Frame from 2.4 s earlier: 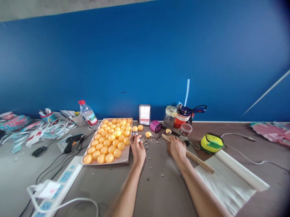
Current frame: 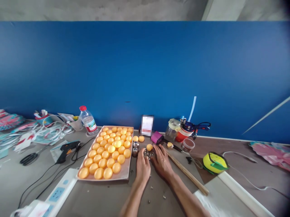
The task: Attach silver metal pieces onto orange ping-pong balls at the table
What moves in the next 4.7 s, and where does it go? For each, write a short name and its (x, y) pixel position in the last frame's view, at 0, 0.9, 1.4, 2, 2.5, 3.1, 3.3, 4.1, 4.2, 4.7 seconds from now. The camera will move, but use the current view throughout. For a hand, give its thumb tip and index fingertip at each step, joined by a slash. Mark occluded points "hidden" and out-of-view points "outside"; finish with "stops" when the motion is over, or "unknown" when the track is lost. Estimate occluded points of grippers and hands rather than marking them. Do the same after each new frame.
left hand: (145, 157)/(145, 149) (145, 156)/(145, 148) (145, 156)/(145, 148) (144, 152)/(144, 148) (145, 153)/(144, 148) (145, 153)/(144, 148) (145, 153)/(144, 148) (146, 153)/(146, 149) (146, 153)/(146, 149) (150, 156)/(151, 153)
right hand: (153, 155)/(153, 146) (153, 154)/(151, 146) (148, 146)/(148, 141) (144, 153)/(142, 151) (146, 160)/(141, 156) (151, 158)/(148, 158) (150, 156)/(146, 153) (145, 161)/(139, 158) (147, 164)/(140, 161) (155, 164)/(150, 157)

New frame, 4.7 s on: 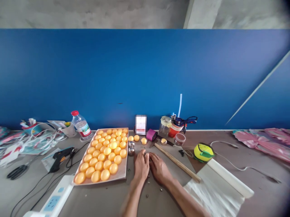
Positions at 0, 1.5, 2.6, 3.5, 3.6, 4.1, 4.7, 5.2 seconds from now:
orange ball with silver studs: (164, 141) (164, 141) (164, 141) (164, 141) (164, 141) (163, 141) (152, 145) (141, 150)
pile of small silver metal pieces: hidden (149, 163) (148, 171) stops
left hand: (146, 153)/(147, 151) (150, 148)/(149, 146) (146, 160)/(144, 155) (140, 151)/(143, 150) (138, 150)/(141, 149) (139, 148)/(142, 149) (139, 147)/(143, 147) (139, 148)/(143, 144)
right hand: (151, 161)/(146, 155) (156, 149)/(148, 146) (151, 155)/(144, 152) (165, 147)/(165, 139) (165, 148)/(166, 139) (164, 145)/(165, 137) (152, 148)/(152, 141) (149, 156)/(147, 149)

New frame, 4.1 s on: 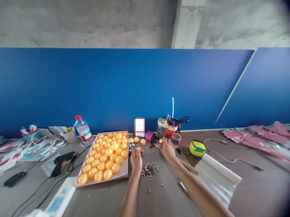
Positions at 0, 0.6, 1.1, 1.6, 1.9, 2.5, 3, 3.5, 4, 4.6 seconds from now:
orange ball with silver studs: (161, 141) (151, 145) (141, 148) (139, 148) (138, 148) (141, 148) (143, 150) stops
right hand: (161, 145)/(163, 138) (151, 147)/(151, 141) (149, 154)/(146, 149) (147, 166)/(145, 165) (149, 162)/(147, 164) (152, 153)/(150, 152) (152, 150)/(153, 151) (152, 150)/(150, 149) (148, 152)/(148, 155) (148, 152)/(148, 156)

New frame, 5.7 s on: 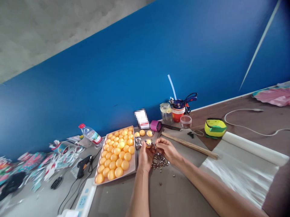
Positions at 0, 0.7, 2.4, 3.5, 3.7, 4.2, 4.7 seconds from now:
left hand: (144, 140)/(150, 142) (144, 140)/(150, 143) (144, 141)/(149, 143) (143, 141)/(146, 138) (144, 141)/(147, 139) (147, 142)/(149, 138) (149, 143)/(151, 139)

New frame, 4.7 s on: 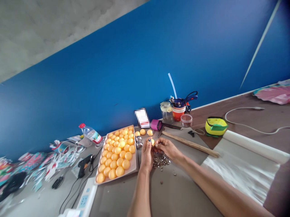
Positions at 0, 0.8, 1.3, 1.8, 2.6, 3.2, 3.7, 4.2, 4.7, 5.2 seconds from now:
right hand: (153, 144)/(156, 146) (153, 145)/(157, 148) (153, 145)/(157, 147) (155, 143)/(158, 145) (159, 148)/(157, 150) (157, 143)/(157, 144) (156, 142)/(157, 142) (156, 141)/(159, 143) (153, 145)/(155, 146) (153, 145)/(155, 147)

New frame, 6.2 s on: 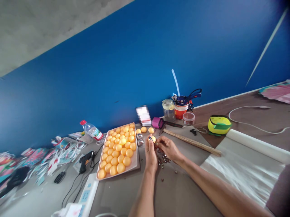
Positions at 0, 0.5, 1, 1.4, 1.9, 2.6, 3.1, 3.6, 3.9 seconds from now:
left hand: (150, 140)/(151, 136) (146, 138)/(148, 133) (146, 138)/(148, 134) (145, 138)/(148, 133) (149, 138)/(147, 133) (153, 140)/(150, 134) (155, 141)/(152, 135) (147, 138)/(146, 133) (147, 138)/(146, 132)
right hand: (156, 144)/(158, 144) (159, 139)/(158, 140) (161, 145)/(162, 148) (161, 142)/(160, 143) (156, 142)/(156, 141) (156, 140)/(159, 142) (155, 140)/(160, 141) (161, 149)/(161, 149) (160, 147)/(161, 150)

